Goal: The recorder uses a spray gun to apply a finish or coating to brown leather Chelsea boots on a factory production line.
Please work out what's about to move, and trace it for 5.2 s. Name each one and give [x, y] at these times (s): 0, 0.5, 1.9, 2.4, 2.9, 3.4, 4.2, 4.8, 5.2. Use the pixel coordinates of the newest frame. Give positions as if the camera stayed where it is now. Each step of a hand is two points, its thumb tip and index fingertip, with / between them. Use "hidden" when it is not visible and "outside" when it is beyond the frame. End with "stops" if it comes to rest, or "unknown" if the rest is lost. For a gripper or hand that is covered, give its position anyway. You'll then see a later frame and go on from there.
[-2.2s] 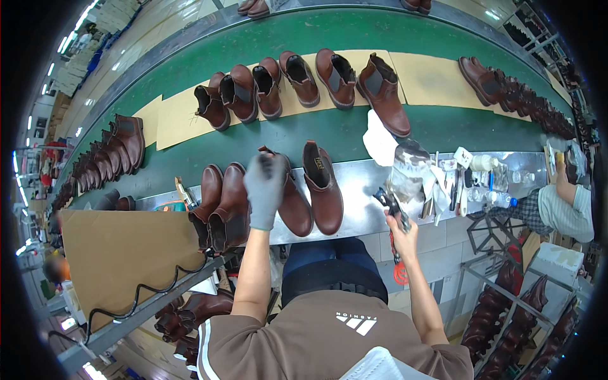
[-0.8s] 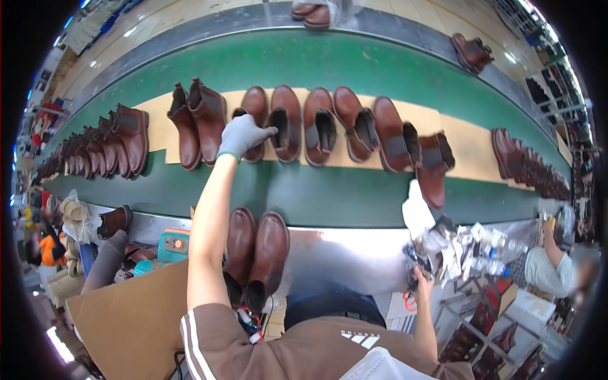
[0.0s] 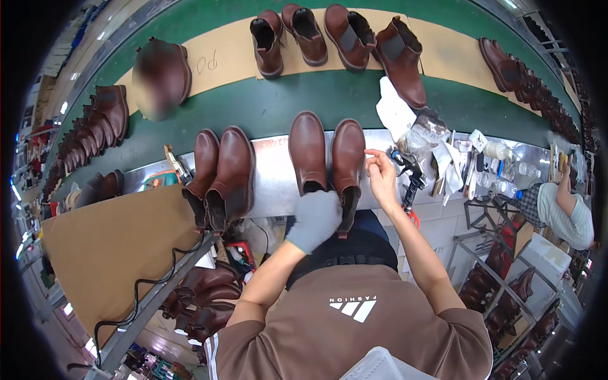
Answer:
left hand: [335, 200]/[329, 201] [282, 169]/[283, 164] [282, 181]/[282, 174] [286, 198]/[283, 192] [291, 219]/[287, 214] [292, 263]/[295, 261] [280, 280]/[283, 280] [259, 228]/[266, 220] [254, 157]/[292, 157]
right hand: [373, 165]/[367, 153] [374, 182]/[386, 159] [397, 178]/[405, 157] [404, 180]/[407, 158] [392, 176]/[393, 155] [386, 188]/[381, 166] [359, 250]/[355, 229] [381, 204]/[372, 193] [373, 159]/[352, 164]

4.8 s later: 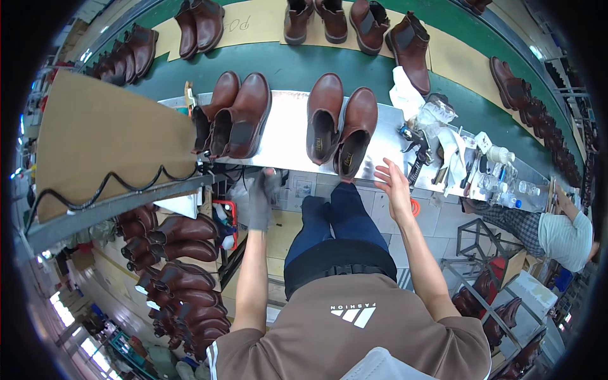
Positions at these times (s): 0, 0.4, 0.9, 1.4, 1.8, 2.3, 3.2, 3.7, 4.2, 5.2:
pair of brown Chelsea boots: [341, 126] [351, 130] [339, 124] [340, 131] [336, 132] [353, 129] [348, 130] [357, 128] [365, 129] [359, 129]
spray gun with wrapped cup: [422, 133] [422, 133] [422, 133] [422, 133] [422, 133] [422, 133] [422, 133] [439, 128] [433, 90] [408, 78]
left hand: [262, 176]/[271, 172] [285, 90]/[319, 102] [312, 84]/[339, 100] [332, 105]/[307, 88] [323, 101]/[313, 85] [307, 67]/[332, 73] [332, 90]/[342, 91] [343, 89]/[354, 88] [356, 94]/[367, 92] [369, 94]/[381, 91]
right hand: [393, 163]/[384, 159] [390, 126]/[368, 131] [408, 118]/[388, 117] [370, 114]/[369, 123] [358, 114]/[380, 96] [421, 104]/[393, 94] [417, 148]/[443, 149] [415, 146]/[417, 150] [414, 118]/[422, 108] [397, 117]/[410, 103]

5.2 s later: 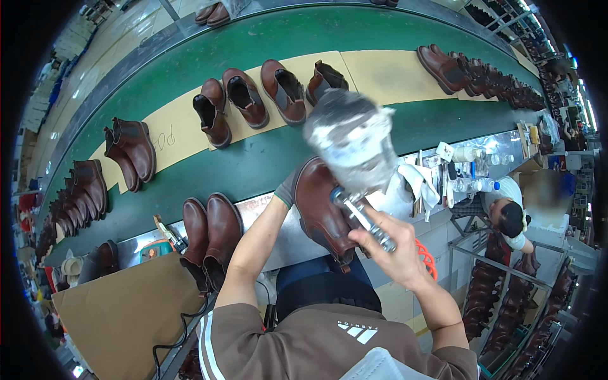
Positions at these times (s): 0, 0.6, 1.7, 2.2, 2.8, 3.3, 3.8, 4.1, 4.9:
spray gun with wrapped cup: [356, 176] [426, 178] [425, 177] [432, 177] [398, 175] [418, 165] [421, 176] [405, 153] [384, 178]
left hand: [322, 173]/[333, 163] [310, 181]/[317, 173] unknown
right hand: [359, 239]/[367, 211] [406, 221]/[411, 220] [407, 224]/[413, 222] [414, 223]/[422, 228] [393, 227]/[398, 212] [407, 207]/[414, 219] [401, 207]/[407, 221] [391, 194]/[391, 193] [353, 210]/[357, 198]

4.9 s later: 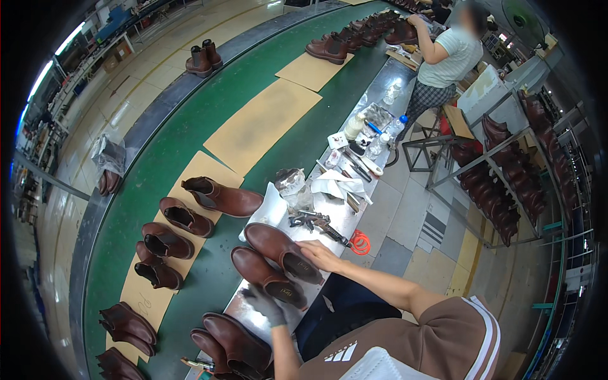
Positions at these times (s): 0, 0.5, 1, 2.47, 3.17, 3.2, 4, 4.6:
pair of brown Chelsea boots: [277, 264] [280, 277] [266, 274] [273, 259] [272, 265] [272, 266] [276, 279] [254, 293]
spray gun with wrapped cup: [304, 209] [304, 209] [301, 206] [339, 235] [332, 247] [334, 252] [305, 205] [286, 227]
left hand: [247, 288]/[243, 286] [288, 295]/[283, 276] [263, 303]/[265, 269] [270, 288]/[273, 253] [266, 294]/[270, 263] [267, 293]/[271, 263] [264, 315]/[269, 294] [229, 277]/[241, 259]
right hand: [302, 252]/[299, 241] [314, 262]/[308, 255] [310, 228]/[315, 227] [372, 279]/[359, 257] [368, 288]/[354, 265] [370, 291]/[356, 269] [316, 226]/[325, 220] [268, 286]/[270, 281]

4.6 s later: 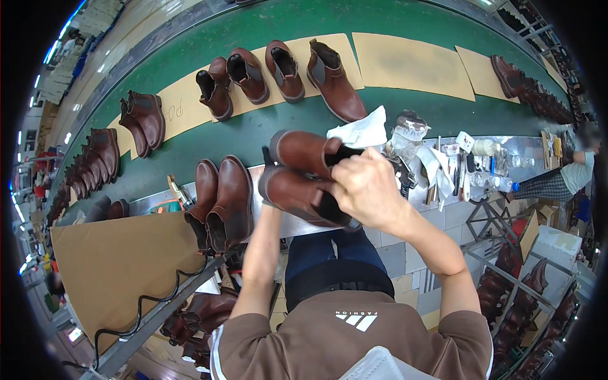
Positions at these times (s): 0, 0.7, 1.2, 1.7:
pair of brown Chelsea boots: [309, 179] [317, 170] [311, 164] [302, 164]
spray gun with wrapped cup: [404, 157] [399, 155] [376, 171] [364, 174]
left hand: [298, 144]/[324, 140] [310, 182]/[308, 164] [314, 169]/[310, 152] [314, 168]/[310, 149]
right hand: [334, 187]/[340, 184] [389, 189]/[395, 185] [371, 226]/[377, 196] [354, 233]/[364, 201]

